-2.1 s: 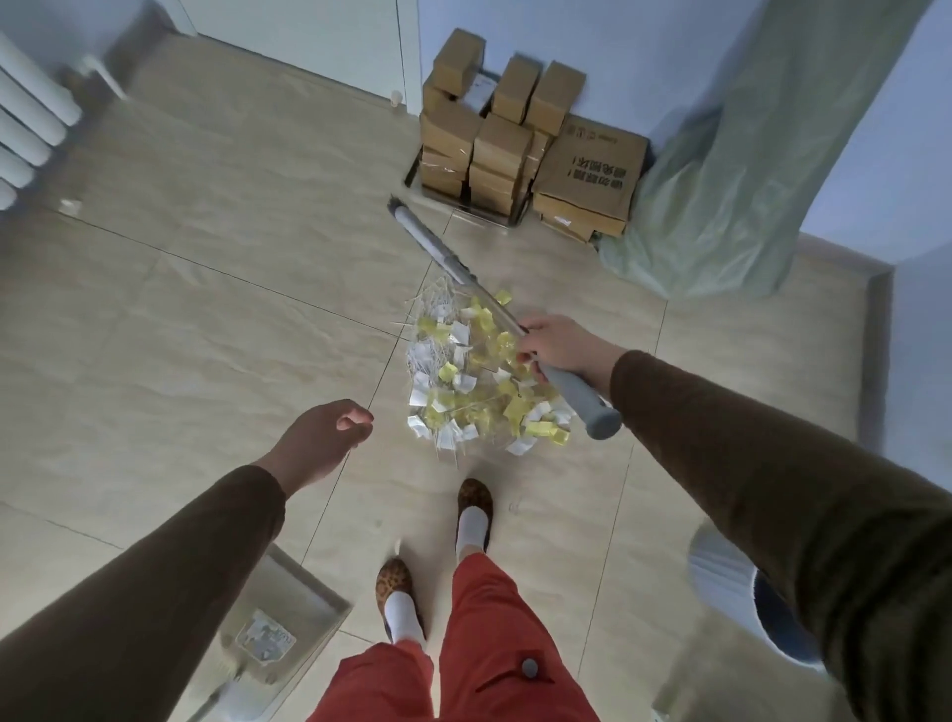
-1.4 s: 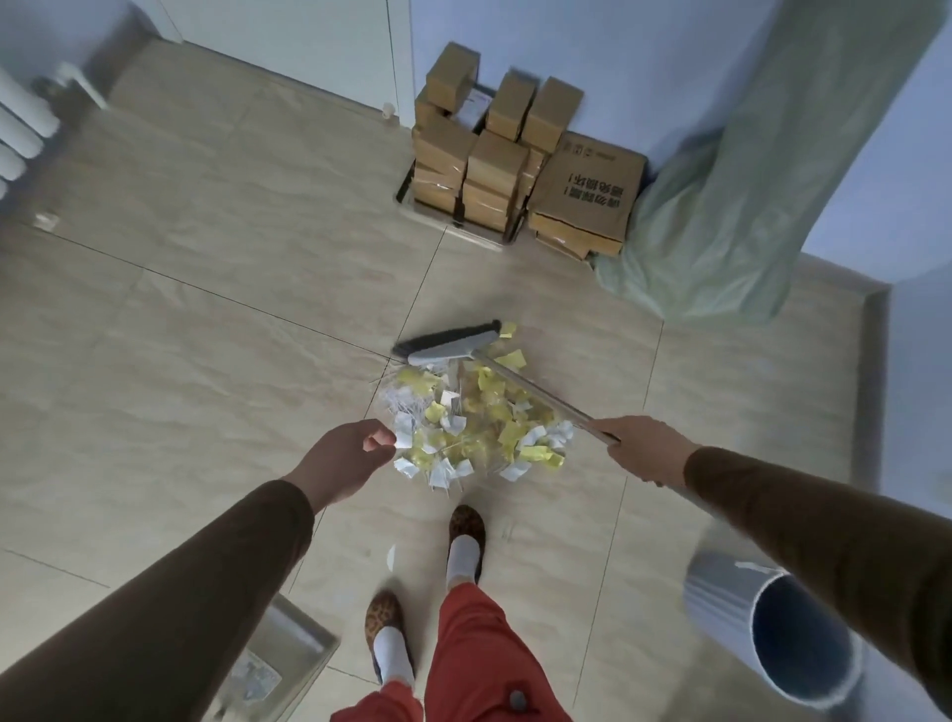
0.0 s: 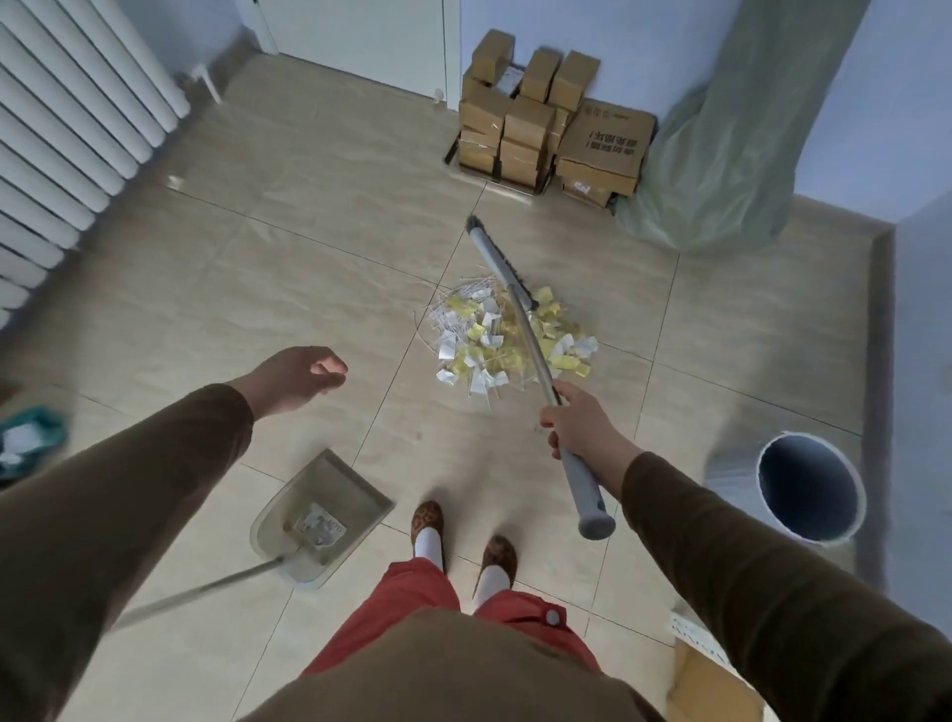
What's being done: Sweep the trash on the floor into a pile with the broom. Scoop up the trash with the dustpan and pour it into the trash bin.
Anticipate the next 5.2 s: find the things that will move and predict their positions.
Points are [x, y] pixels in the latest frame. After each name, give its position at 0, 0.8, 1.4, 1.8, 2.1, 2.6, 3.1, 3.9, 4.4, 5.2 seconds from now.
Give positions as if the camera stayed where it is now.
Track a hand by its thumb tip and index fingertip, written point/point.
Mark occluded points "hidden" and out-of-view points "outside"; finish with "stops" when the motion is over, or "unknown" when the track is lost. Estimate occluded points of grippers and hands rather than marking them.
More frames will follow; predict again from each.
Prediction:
gray broom: [535, 354] [356, 503] [276, 563] [311, 551] [401, 488] [498, 403] [571, 311] [564, 329] [585, 279] [560, 355]
long-handled translucent dustpan: [317, 524] [317, 524] [83, 683] [97, 664] [191, 565] [330, 417] [394, 325] [498, 292] [489, 287] [486, 305]
pile of paper scraps and white sticks: [506, 336] [506, 336] [506, 336] [506, 336] [506, 336] [506, 336] [506, 336] [504, 321] [500, 310] [486, 335]
left hand: [340, 376]/[344, 375] [96, 540]/[116, 520] [8, 697]/[11, 671] [89, 614]/[92, 604] [154, 497]/[160, 488] [283, 347]/[293, 340] [371, 243]/[371, 244] [483, 245]/[482, 245] [444, 252]/[451, 249] [472, 259]/[464, 258]
right hand: [549, 415]/[549, 381] [344, 576]/[371, 529] [256, 643]/[292, 591] [287, 638]/[332, 580] [379, 564]/[415, 518] [483, 465]/[510, 432] [565, 355]/[572, 337] [576, 353]/[568, 358] [602, 311]/[588, 313] [588, 405]/[576, 389]

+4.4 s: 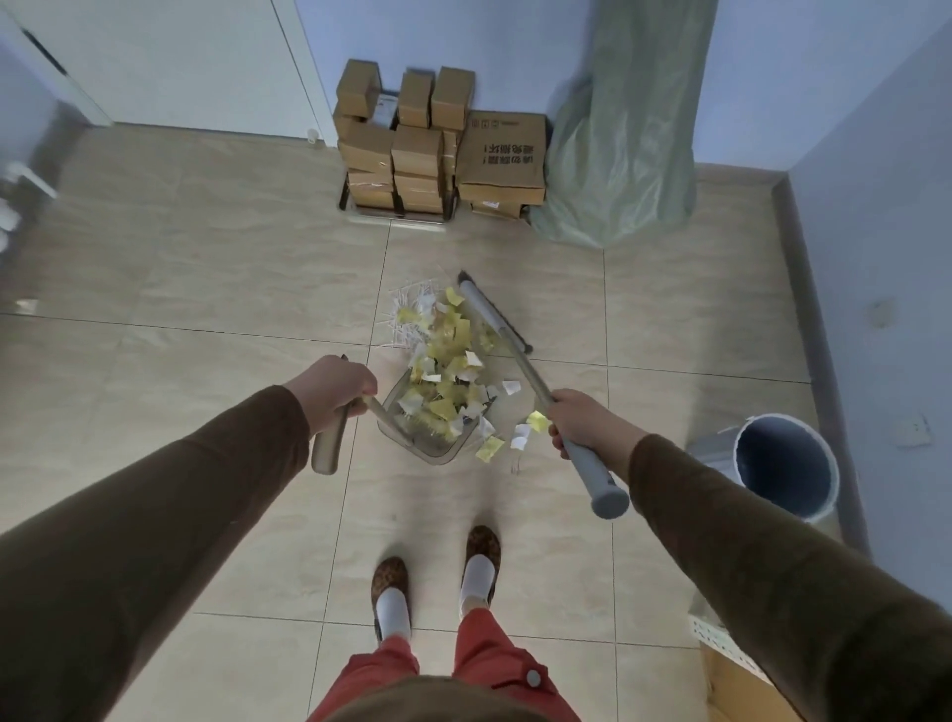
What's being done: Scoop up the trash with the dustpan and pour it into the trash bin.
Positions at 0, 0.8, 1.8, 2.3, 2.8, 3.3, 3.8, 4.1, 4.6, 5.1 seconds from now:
gray broom: [528, 375] [524, 462] [587, 574] [668, 626] [927, 711] outside outside outside outside outside
long-handled translucent dustpan: [425, 417] [427, 436] [410, 521] [504, 560] [734, 609] outside outside outside outside outside
pile of paper scraps and white sticks: [443, 372] [435, 406] [458, 386] [503, 388] [632, 357] [798, 413] [807, 446] [785, 471] [769, 467] [769, 467]
left hand: [363, 391]/[369, 389] [397, 395]/[388, 387] [311, 547]/[344, 512] [418, 563]/[440, 539] [637, 639]/[658, 613] outside outside [718, 701]/[755, 710] [735, 702]/[786, 715] [745, 690]/[794, 721]
right hand: [557, 411]/[542, 411] [569, 519]/[551, 495] [615, 660]/[614, 617] [674, 697]/[678, 660] outside outside outside outside outside outside

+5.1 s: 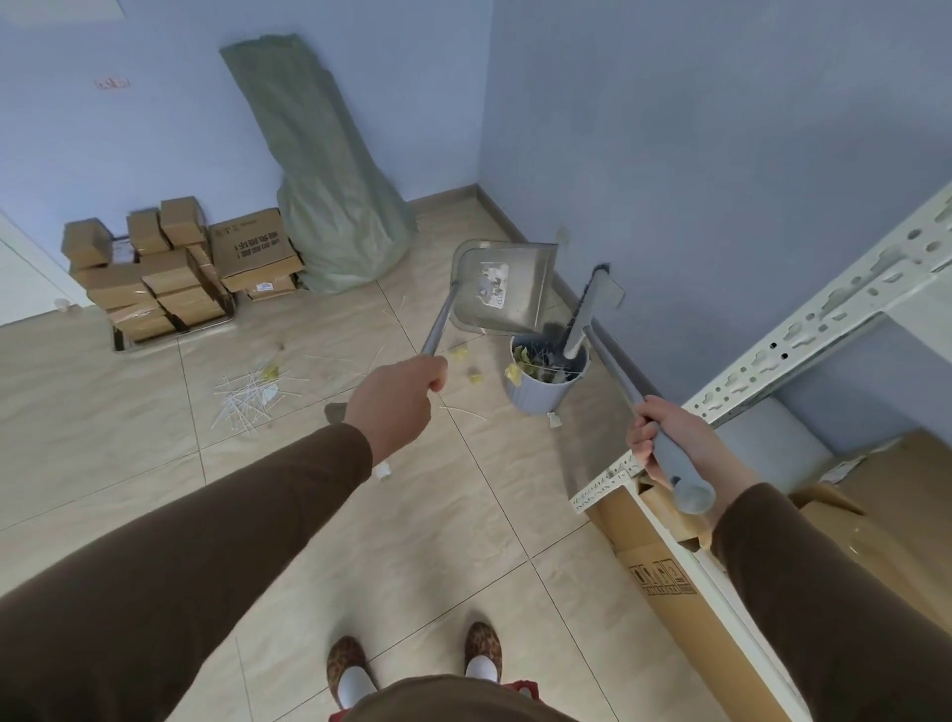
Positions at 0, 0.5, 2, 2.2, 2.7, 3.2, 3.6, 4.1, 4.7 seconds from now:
gray broom: [617, 372] [490, 356] [289, 422] [294, 419] [437, 313] [570, 244] [561, 249] [538, 220] [485, 291]
long-handled translucent dustpan: [498, 286] [308, 382] [159, 587] [210, 497] stops
left hand: [405, 395]/[428, 390] [198, 387]/[214, 374] outside outside [252, 403]/[249, 392] [402, 301]/[401, 300] [412, 296]/[413, 297] [423, 272]/[424, 275] [417, 311]/[417, 313]
right hand: [631, 407]/[635, 410] [510, 381]/[510, 373] [316, 441]/[318, 432] [319, 438]/[327, 428] [456, 342]/[458, 329] [586, 253]/[587, 244] [570, 257]/[568, 249] [556, 216]/[557, 219] [479, 306]/[483, 307]

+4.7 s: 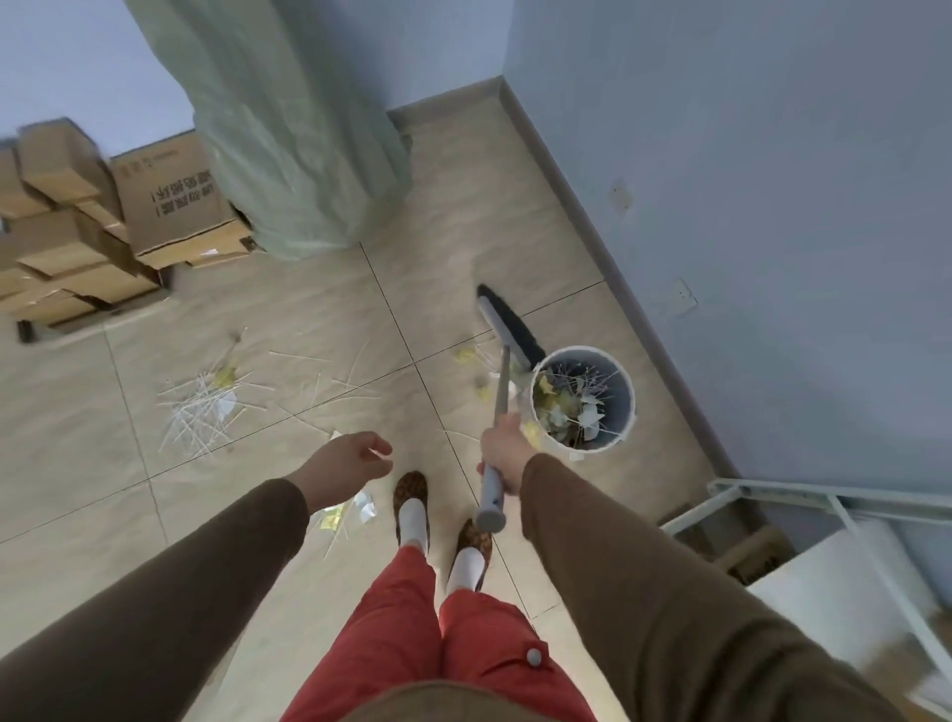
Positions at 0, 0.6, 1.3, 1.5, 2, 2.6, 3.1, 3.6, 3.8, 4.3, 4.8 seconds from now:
gray broom: [501, 402] [484, 589] [609, 652] [615, 575] [495, 658] [399, 706] [330, 613] [357, 533] [407, 389] [334, 406] [217, 418]
left hand: [389, 465]/[390, 455] [362, 558]/[366, 541] [287, 675]/[293, 652] [287, 684]/[294, 663] outside/[293, 702] outside outside [134, 689]/[150, 665] [137, 632]/[149, 614] [138, 557]/[146, 544] [106, 558]/[118, 545]
right hand: [490, 441]/[496, 423] [514, 665]/[508, 622] [607, 677]/[606, 699] [610, 599]/[600, 596] [459, 687]/[458, 667] outside [317, 651]/[318, 630] [381, 585]/[383, 558] [417, 418]/[413, 412] [346, 463]/[347, 441] [284, 462]/[272, 441]

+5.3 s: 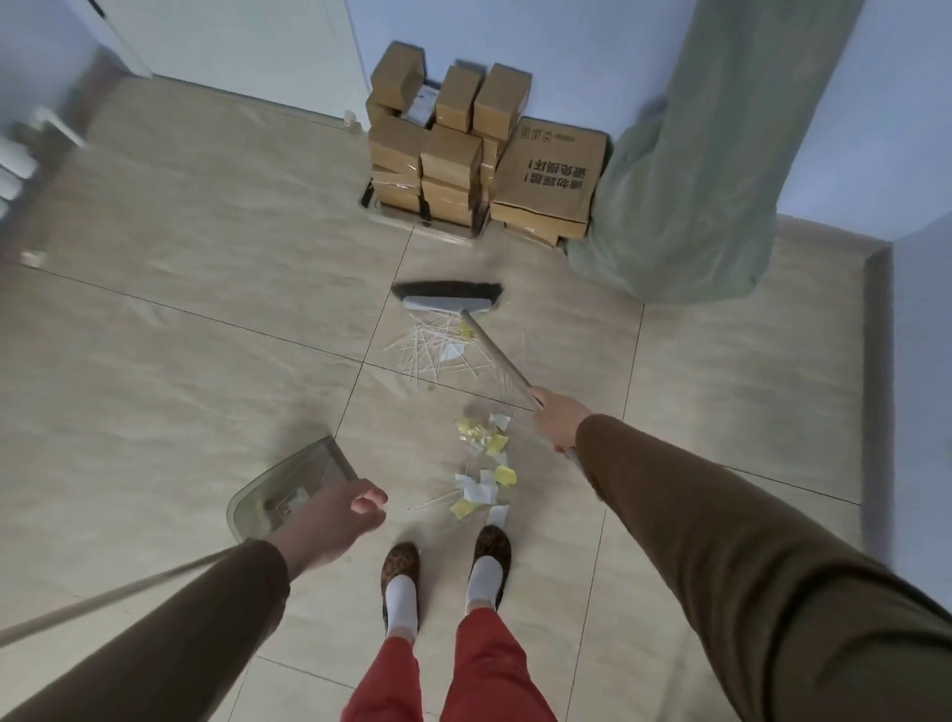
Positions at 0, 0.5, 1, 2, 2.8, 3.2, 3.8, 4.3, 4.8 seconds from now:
gray broom: [509, 368] [617, 451] [576, 476] outside [370, 714] outside outside outside [515, 576]
long-handled translucent dustpan: [290, 499] [290, 499] [290, 499] [290, 499] [290, 499] [290, 499] [287, 544] [327, 530] [366, 503]
left hand: [381, 513]/[385, 503] [384, 511]/[388, 501] [397, 542]/[400, 528] [229, 713]/[247, 687] [127, 697]/[157, 663] outside outside [84, 665]/[91, 643] [209, 535]/[217, 527]
right hand: [544, 414]/[533, 388] [736, 524]/[700, 488] [596, 531]/[586, 512] outside/[382, 717] outside outside outside outside [496, 620]/[496, 615]

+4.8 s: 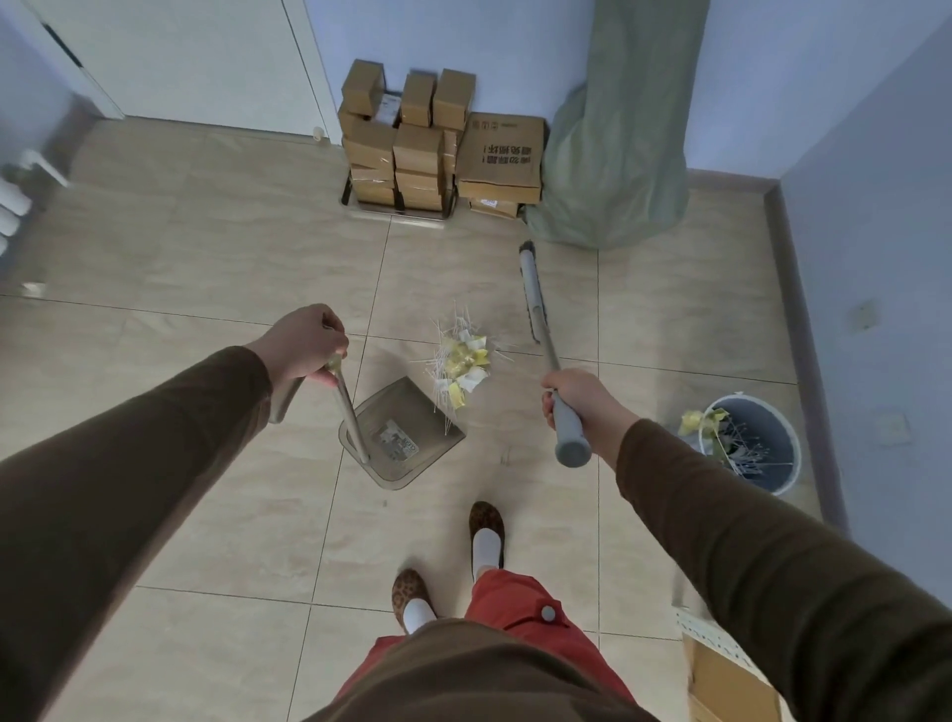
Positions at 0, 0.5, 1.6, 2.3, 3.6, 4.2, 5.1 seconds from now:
gray broom: [549, 353] [519, 367] [495, 366] [516, 402] [516, 477] [532, 476] [543, 430]
long-handled translucent dustpan: [397, 436] [413, 410] [407, 405] [404, 420] [402, 441] [382, 430] [369, 377]
left hand: [339, 347]/[343, 341] [369, 320]/[369, 316] [356, 374]/[340, 349] [345, 397]/[342, 395] [343, 397]/[344, 396] [290, 480]/[308, 460] [290, 431]/[305, 412]
right hand: [541, 385]/[540, 385] [530, 384]/[526, 406] [515, 398]/[512, 383] [545, 441]/[535, 418] [570, 524]/[551, 495] [604, 553]/[580, 513] [583, 490]/[575, 459]

